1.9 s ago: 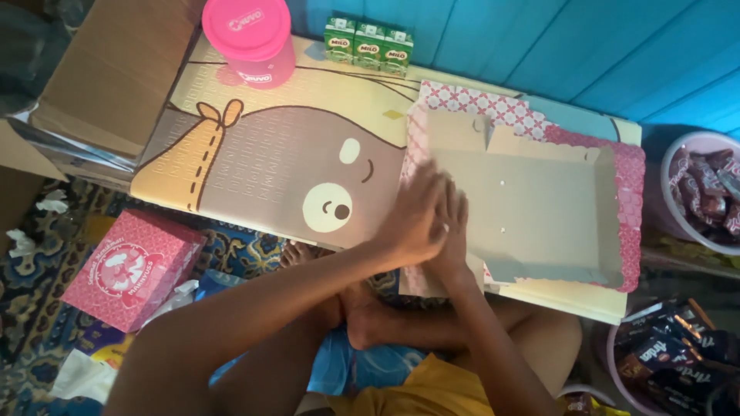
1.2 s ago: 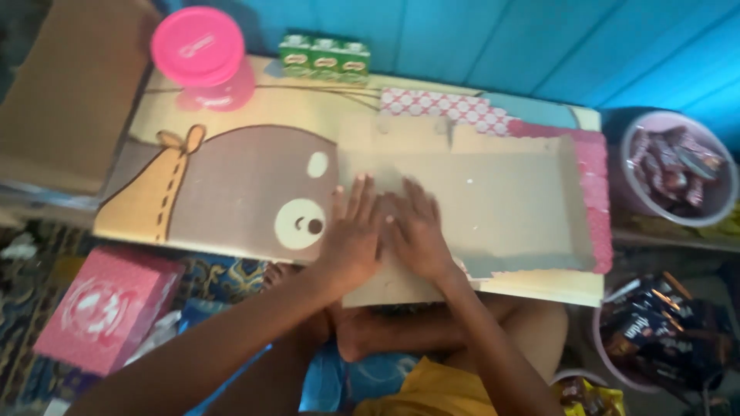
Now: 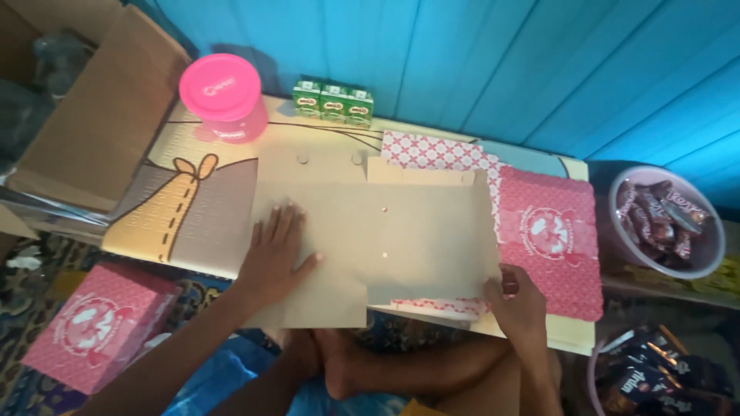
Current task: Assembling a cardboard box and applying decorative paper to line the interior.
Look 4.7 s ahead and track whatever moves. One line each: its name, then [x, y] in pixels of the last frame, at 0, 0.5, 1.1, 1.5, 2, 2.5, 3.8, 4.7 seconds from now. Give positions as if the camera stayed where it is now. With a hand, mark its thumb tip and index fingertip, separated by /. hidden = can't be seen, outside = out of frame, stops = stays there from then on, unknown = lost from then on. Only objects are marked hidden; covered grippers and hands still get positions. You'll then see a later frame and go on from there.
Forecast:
pink patterned cardboard box blank with plain brown inside: [370, 235] [356, 229] [354, 227] [354, 226] [356, 229] [357, 228] [361, 241] [360, 236]
left hand: [318, 259]/[300, 214] [379, 224]/[378, 187] [383, 218]/[380, 181] [382, 218]/[380, 182] [384, 218]/[383, 184] [388, 228]/[384, 188] [387, 278]/[389, 240] [390, 281]/[388, 239]
right hand: [490, 285]/[501, 269] [468, 281]/[477, 268] [453, 284]/[467, 260] [451, 286]/[449, 276] [438, 283]/[444, 271] [432, 283]/[428, 281] [423, 286]/[429, 279] [416, 282]/[420, 281]

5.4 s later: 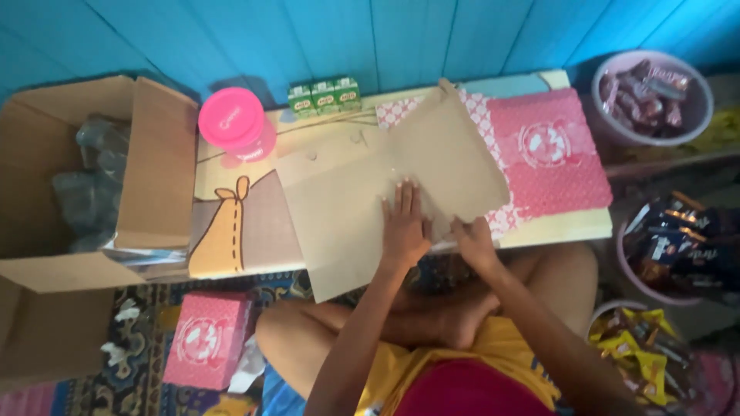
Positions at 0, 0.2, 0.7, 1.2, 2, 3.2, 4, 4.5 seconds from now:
pink patterned cardboard box blank with plain brown inside: [391, 193] [392, 191] [388, 194] [385, 197] [382, 196] [413, 201] stops
left hand: [429, 221]/[416, 189] [430, 220]/[416, 186] [429, 216]/[415, 186] [429, 219]/[414, 187] [433, 226]/[420, 194] [370, 181]/[330, 159] [367, 178]/[354, 186] [366, 181]/[354, 189]
right hand: [453, 220]/[456, 231] [456, 217]/[462, 224] [449, 217]/[455, 236] [449, 217]/[458, 234] [446, 217]/[453, 237] [450, 154]/[454, 145] [431, 161]/[451, 150] [427, 162]/[450, 151]

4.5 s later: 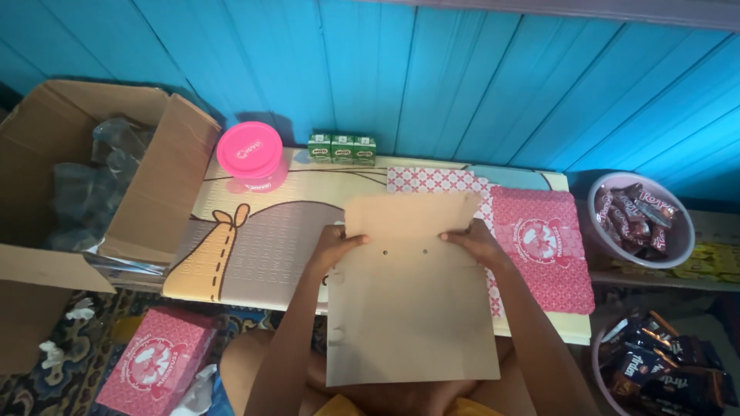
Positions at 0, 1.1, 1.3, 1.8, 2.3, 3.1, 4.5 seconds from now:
pink patterned cardboard box blank with plain brown inside: [408, 268] [394, 263] [395, 265] [404, 269] [399, 274] [395, 276] [401, 265]
left hand: [370, 241]/[356, 245] [369, 208]/[358, 180] [393, 216]/[378, 183] [419, 252]/[411, 223] [422, 252]/[415, 221] [423, 250]/[417, 219] [433, 269]/[430, 238]
right hand: [432, 236]/[456, 229] [442, 255]/[464, 232] [449, 284]/[469, 269] [445, 304]/[454, 297] [443, 310]/[451, 298] [441, 310]/[444, 311] [444, 314]/[448, 297]

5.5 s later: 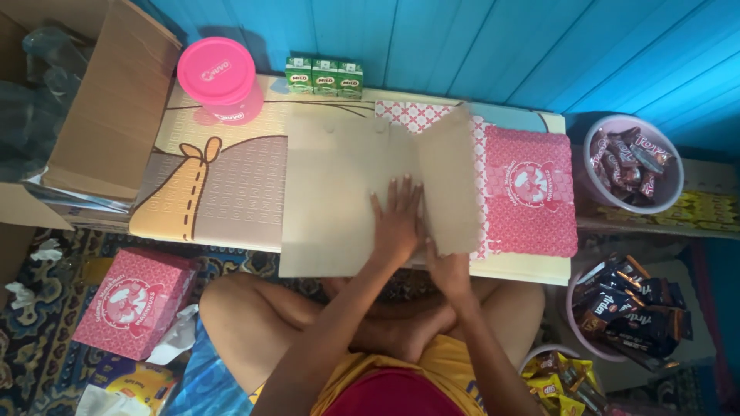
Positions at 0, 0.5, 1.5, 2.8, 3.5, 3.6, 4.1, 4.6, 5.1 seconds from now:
pink patterned cardboard box blank with plain brown inside: [391, 194] [387, 191] [392, 195] [376, 195] [373, 190] [400, 184] [422, 190] [414, 197] [416, 203]
left hand: [419, 219]/[418, 186] [420, 225]/[416, 194] [429, 241]/[424, 206] [415, 242]/[406, 214] [333, 228]/[329, 201] [339, 189]/[324, 154] [373, 169]/[365, 159] [368, 165]/[359, 164] [369, 166]/[365, 159]
right hand: [424, 232]/[433, 255] [426, 236]/[438, 224] [426, 236]/[438, 254] [436, 208]/[439, 225] [448, 188]/[444, 186] [464, 159]/[468, 153] [461, 153]/[462, 149] [444, 159]/[468, 152] [449, 156]/[452, 157]

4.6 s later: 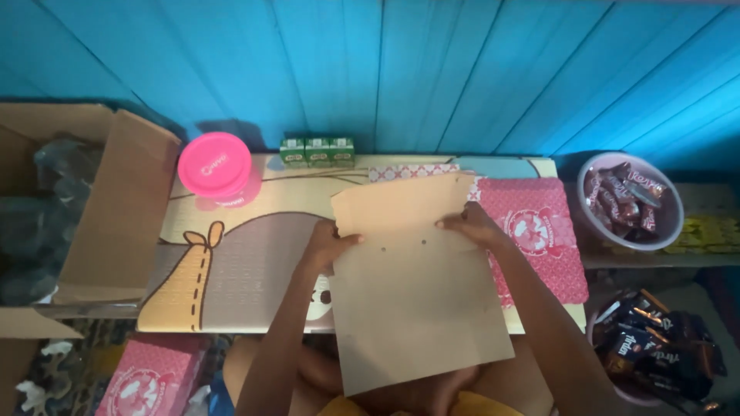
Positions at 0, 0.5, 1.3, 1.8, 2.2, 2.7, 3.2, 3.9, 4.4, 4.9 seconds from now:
pink patterned cardboard box blank with plain brown inside: [408, 263] [410, 271] [409, 272] [409, 272] [406, 271] [361, 274] [359, 280] stops
left hand: [358, 237]/[350, 236] [359, 240]/[355, 232] [363, 240]/[361, 231] [361, 245]/[360, 234] [358, 237]/[357, 224] [304, 266]/[314, 244] [358, 291]/[325, 270] [367, 290]/[336, 272] stops
right hand: [433, 224]/[456, 211] [437, 220]/[441, 219] [430, 222]/[431, 220] [435, 223]/[431, 221] [435, 222]/[432, 221] [421, 274]/[424, 261] [432, 277]/[421, 256] [388, 227]/[389, 230] [389, 221]/[390, 237] [394, 228]/[396, 245]

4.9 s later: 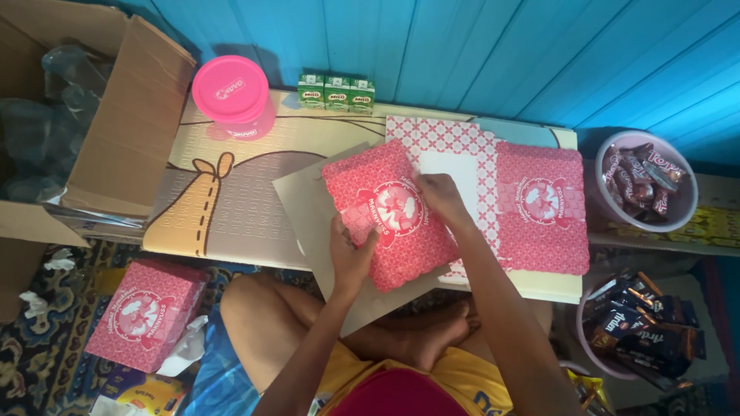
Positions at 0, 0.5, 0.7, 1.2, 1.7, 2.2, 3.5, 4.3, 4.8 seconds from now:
pink patterned cardboard box blank with plain brown inside: [376, 224] [374, 224] [372, 224] [373, 221] [371, 219] [367, 218] [363, 219] [391, 219] [384, 215]
left hand: [381, 227]/[348, 209] [379, 226]/[346, 206] [382, 225]/[347, 206] [382, 225]/[346, 204] [377, 223]/[343, 204] [375, 221]/[339, 202] [368, 220]/[332, 202] [415, 219]/[410, 190] [401, 192]/[393, 160]
right hand: [416, 175]/[414, 193] [423, 185]/[419, 203] [423, 179]/[418, 202] [427, 186]/[421, 209] [434, 197]/[428, 218] [437, 207]/[432, 227] [441, 226]/[434, 241] [519, 250]/[498, 255] [447, 249]/[454, 237]

